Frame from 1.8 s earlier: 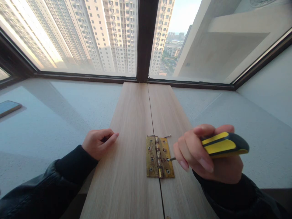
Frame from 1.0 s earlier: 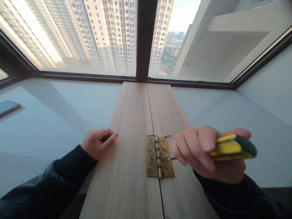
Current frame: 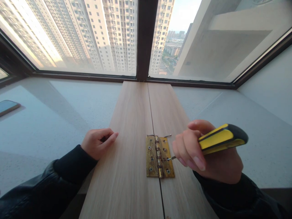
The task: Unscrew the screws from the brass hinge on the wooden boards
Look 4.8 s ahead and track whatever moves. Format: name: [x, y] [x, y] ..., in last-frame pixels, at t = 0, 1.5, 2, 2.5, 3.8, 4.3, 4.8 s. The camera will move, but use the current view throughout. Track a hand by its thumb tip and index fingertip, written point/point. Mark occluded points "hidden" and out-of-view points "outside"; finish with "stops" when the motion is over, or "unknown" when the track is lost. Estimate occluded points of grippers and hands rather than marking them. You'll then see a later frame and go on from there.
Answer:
yellow and black screwdriver: [212, 141] [217, 145] [216, 149] [212, 138] [213, 131] [193, 125] [209, 124]
small metal screw: [168, 159] [168, 163] [168, 162] [168, 162] [165, 152] [158, 139] [160, 133]
right hand: [234, 124]/[196, 130] [263, 125]/[210, 148] [260, 127]/[205, 144] [261, 137]/[202, 131] [236, 122]/[218, 117] [205, 118]/[196, 115] [221, 115]/[214, 113]

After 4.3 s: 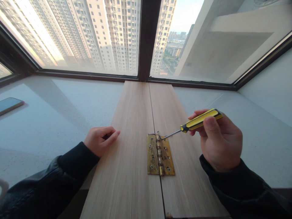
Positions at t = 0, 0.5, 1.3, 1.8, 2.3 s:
yellow and black screwdriver: [194, 123] [210, 123] [187, 120] [182, 121] [190, 119]
small metal screw: [160, 137] [161, 132] [157, 131] [153, 133] [153, 134]
small metal screw: [168, 136] [168, 136] [160, 132] [156, 132] [158, 131]
right hand: [206, 117]/[197, 114] [221, 115]/[214, 113] [195, 117]/[191, 111] [188, 118]/[184, 113] [201, 113]/[195, 108]

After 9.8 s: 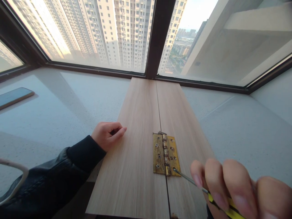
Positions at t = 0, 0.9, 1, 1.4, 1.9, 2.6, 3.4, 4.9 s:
yellow and black screwdriver: [226, 206] [245, 202] [246, 203] [253, 194] [254, 206] [253, 204] [251, 202] [247, 199]

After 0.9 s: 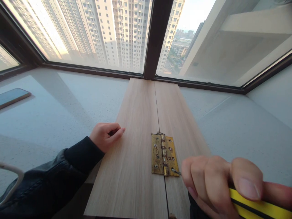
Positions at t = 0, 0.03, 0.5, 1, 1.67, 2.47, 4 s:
yellow and black screwdriver: [240, 200] [240, 201] [248, 192] [248, 203] [247, 202] [246, 200] [242, 197]
right hand: outside/[249, 202] [291, 197]/[245, 199] outside/[263, 185] [284, 205]/[263, 211] unknown

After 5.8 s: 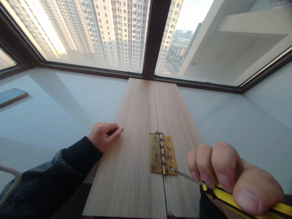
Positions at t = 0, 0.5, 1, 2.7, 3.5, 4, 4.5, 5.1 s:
yellow and black screwdriver: [228, 196] [236, 188] [242, 180] [239, 185] [240, 182] [240, 180] [240, 187] [240, 193]

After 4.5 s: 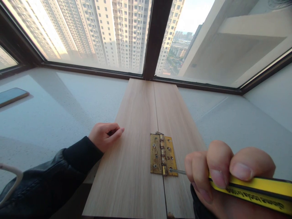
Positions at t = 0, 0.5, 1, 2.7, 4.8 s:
yellow and black screwdriver: [240, 187] [240, 193] [239, 192] [245, 101] [214, 105]
small metal screw: [172, 170] [172, 170] [172, 171] [163, 133] [161, 132]
left hand: [122, 129]/[116, 137] [123, 129]/[116, 137] [122, 129]/[115, 137] [163, 133]/[162, 133] unknown

